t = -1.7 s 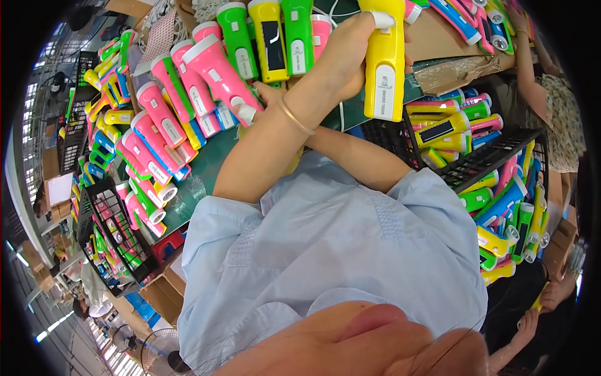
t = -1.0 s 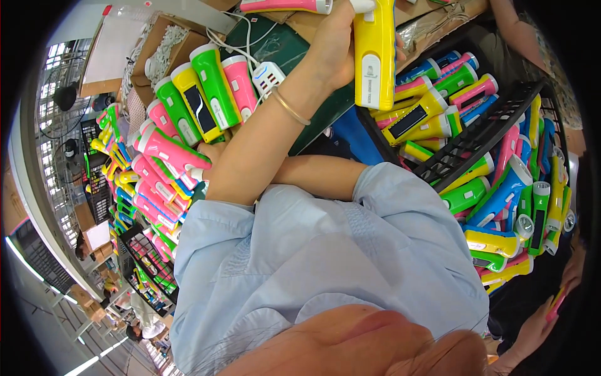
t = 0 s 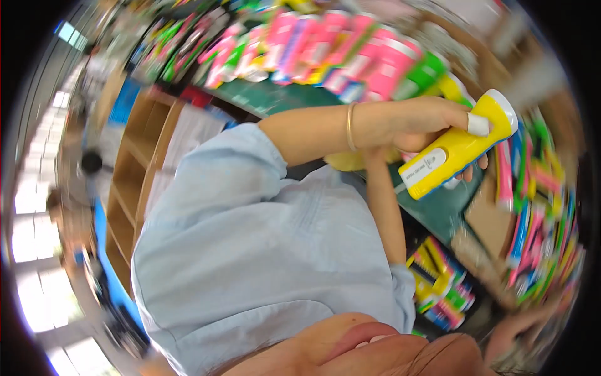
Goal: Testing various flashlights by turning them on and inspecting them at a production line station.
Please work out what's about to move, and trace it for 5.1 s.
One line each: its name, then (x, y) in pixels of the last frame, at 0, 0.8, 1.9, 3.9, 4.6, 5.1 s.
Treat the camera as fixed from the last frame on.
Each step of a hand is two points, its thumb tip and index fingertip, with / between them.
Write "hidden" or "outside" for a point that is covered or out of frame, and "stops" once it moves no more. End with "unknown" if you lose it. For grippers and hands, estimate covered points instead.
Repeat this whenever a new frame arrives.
yellow and blue flashlight: (458, 147) (160, 153) hidden hidden hidden hidden
pink and green flashlight: (389, 70) (403, 85) (340, 82) (374, 86) (352, 81) (423, 94)
left hand: (487, 129)/(491, 145) (153, 134)/(159, 137) (335, 40)/(377, 56) (367, 62)/(368, 47) (320, 26)/(365, 42) (364, 22)/(385, 35)
right hand: (351, 121)/(348, 104) (392, 98)/(390, 112) (390, 117)/(387, 111) (365, 93)/(366, 87) (356, 92)/(364, 85) (435, 104)/(419, 101)

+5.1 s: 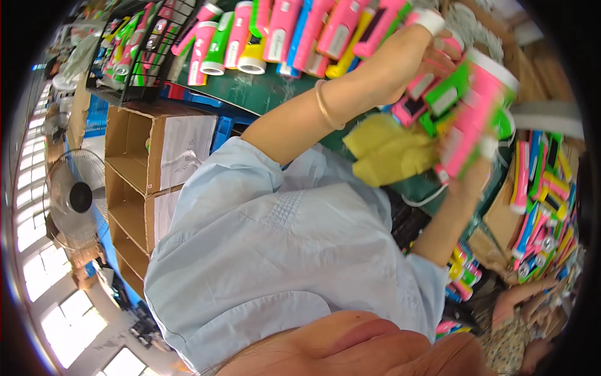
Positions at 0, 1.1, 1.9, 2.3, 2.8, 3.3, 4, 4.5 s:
yellow and pink flashlight: hidden (475, 115) (426, 89) (435, 86) (423, 81) (412, 107) (396, 112) (398, 120)
white charging cable: (421, 202) (421, 202) (422, 206) (425, 205) (421, 208) (459, 174) (413, 206) (416, 205)
left hand: (438, 24)/(452, 42) (417, 152)/(436, 124) (443, 65)/(451, 82) (456, 71)/(451, 67) (434, 30)/(454, 46) (409, 15)/(452, 55) (410, 130)/(417, 95) (416, 139)/(414, 93)
right hand: (485, 133)/(466, 120) (454, 121)/(460, 104) (459, 147)/(452, 132) (479, 141)/(473, 124) (450, 113)/(452, 103) (390, 167)/(392, 148) (420, 146)/(421, 125) (438, 145)/(429, 151)

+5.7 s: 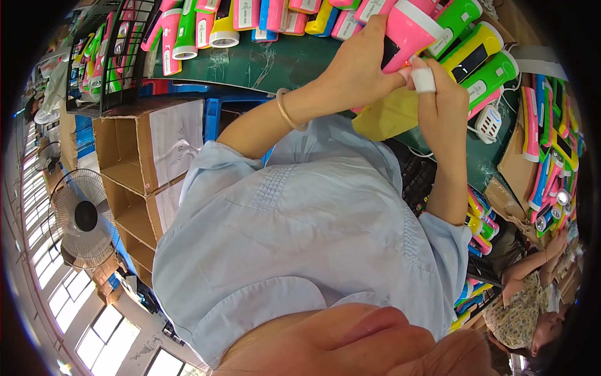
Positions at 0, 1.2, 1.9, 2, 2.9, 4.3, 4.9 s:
yellow and pink flashlight: (399, 52) (391, 66) (413, 50) (416, 51) (130, 132) stops
yellow and green flashlight: hidden hidden hidden hidden hidden (430, 118) (392, 62)
white charging cable: (421, 154) (431, 153) (469, 126) (469, 126) (420, 157) (430, 164) (421, 159)
left hand: (410, 76)/(385, 27) (407, 54)/(419, 55) (435, 60)/(421, 28) (435, 64)/(420, 28) outside (395, 112)/(415, 108) (410, 28)/(425, 46)
right hand: (422, 72)/(418, 72) (437, 45)/(429, 29) (433, 64)/(390, 72) (442, 65)/(396, 72) (413, 81)/(405, 72) (478, 101)/(476, 88) (427, 77)/(424, 61)

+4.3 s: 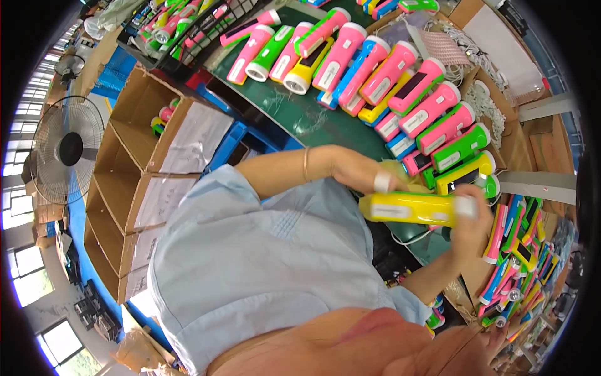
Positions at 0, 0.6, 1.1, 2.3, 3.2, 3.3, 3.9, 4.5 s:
yellow and green flashlight: (419, 209) (406, 161) (409, 127) (419, 146) (406, 146) (404, 151) (414, 154) (419, 155)
white charging cable: (410, 242) (402, 239) (410, 236) (442, 207) (407, 237) (408, 237) (410, 236) (413, 237)
left hand: (399, 198)/(409, 200) (429, 140)/(433, 156) (449, 96)/(433, 62) (405, 80)/(437, 112) (426, 146)/(426, 138) (423, 151)/(423, 143) (421, 176)/(422, 136) (421, 177)/(421, 138)
right hand: (458, 202)/(459, 192) (425, 178)/(427, 166) (440, 173)/(442, 163) (385, 213)/(389, 200) (429, 178)/(420, 179) (430, 176)/(421, 178) (431, 169)/(428, 174) (480, 171)/(473, 150)

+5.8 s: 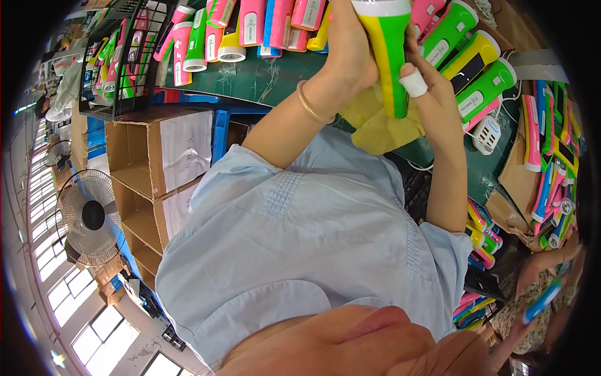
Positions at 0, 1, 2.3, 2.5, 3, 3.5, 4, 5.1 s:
yellow and green flashlight: (390, 55) (573, 151) hidden hidden hidden hidden hidden hidden
blue and pink flashlight: hidden hidden (427, 100) (444, 129) (378, 70) (376, 23) (392, 39) (344, 52)
white charging cable: (421, 168) (433, 163) (433, 163) (433, 163) (423, 165) (433, 163) (427, 166) (420, 166)
left hand: outside/(406, 11) outside (385, 123)/(393, 99) (372, 111)/(405, 119) (395, 31)/(412, 56) outside (421, 13)/(415, 9) (330, 21)/(383, 25)
right hand: (402, 63)/(398, 47) (567, 147)/(571, 159) (463, 89)/(472, 60) (491, 118)/(490, 102) (436, 89)/(434, 65) (442, 80)/(435, 68) (419, 65)/(414, 54) (411, 85)/(400, 93)

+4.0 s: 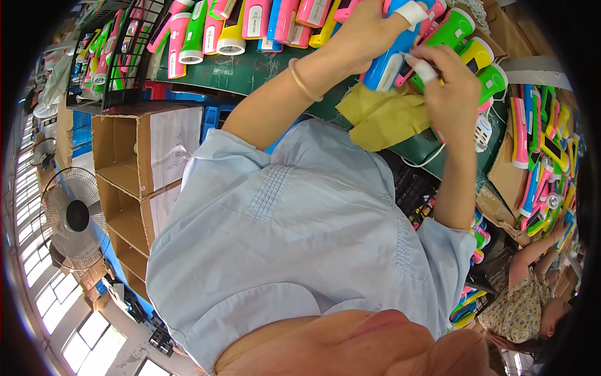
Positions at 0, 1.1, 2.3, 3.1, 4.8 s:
blue and pink flashlight: (394, 42) (355, 51) (391, 45) (388, 51) hidden
left hand: (425, 19)/(418, 15) (345, 19)/(392, 28) (408, 75)/(378, 19) outside (383, 104)/(407, 99)
right hand: (419, 68)/(416, 57) (411, 86)/(399, 94) (412, 63)/(413, 72) (391, 68)/(385, 50) (465, 91)/(458, 84)

